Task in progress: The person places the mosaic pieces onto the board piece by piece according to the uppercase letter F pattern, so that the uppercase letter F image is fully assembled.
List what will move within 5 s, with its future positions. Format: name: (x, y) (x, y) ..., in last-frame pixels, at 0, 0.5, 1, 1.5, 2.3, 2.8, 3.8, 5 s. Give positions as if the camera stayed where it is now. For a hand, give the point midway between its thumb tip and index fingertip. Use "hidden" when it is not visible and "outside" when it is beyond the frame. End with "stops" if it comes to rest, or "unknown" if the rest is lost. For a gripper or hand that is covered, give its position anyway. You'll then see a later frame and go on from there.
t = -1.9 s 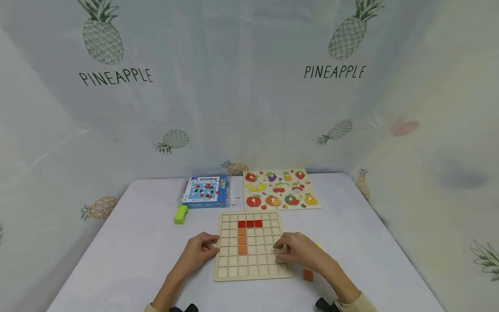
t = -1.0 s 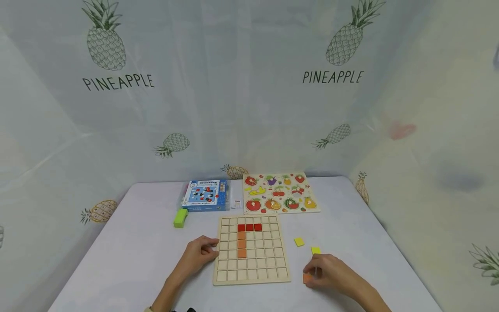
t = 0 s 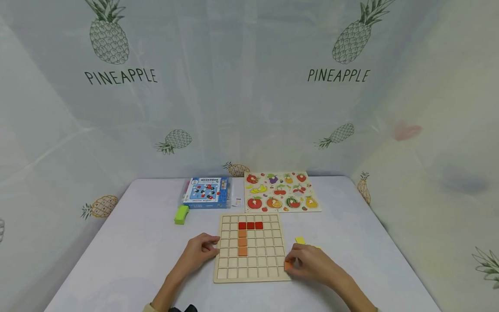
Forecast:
orange square tile: (288, 266) (254, 263) (244, 261) stops
yellow square tile: (300, 240) (300, 240) (300, 240) (300, 240) (300, 240) (300, 240) (297, 238) (253, 243)
left hand: (219, 249) (219, 249) (220, 241) stops
right hand: (289, 272) (253, 269) (243, 266) (241, 266) (282, 247) (299, 244) (299, 244) (253, 248)

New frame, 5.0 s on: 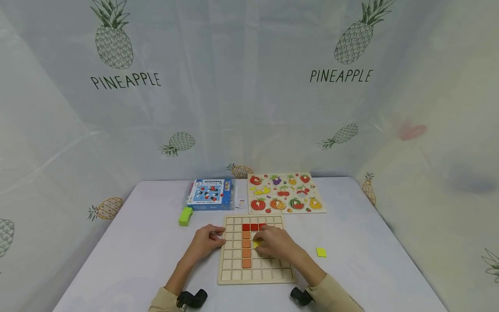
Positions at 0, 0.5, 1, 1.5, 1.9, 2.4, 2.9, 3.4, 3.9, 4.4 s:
yellow square tile: (321, 252) (321, 252) (321, 252) (321, 252) (321, 252) (320, 252) (318, 250) (297, 246) (273, 244) (265, 243)
right hand: (257, 249) (254, 248) (258, 247) (306, 246) (323, 257) (325, 261) (322, 257) (300, 253) (274, 250) (267, 249)

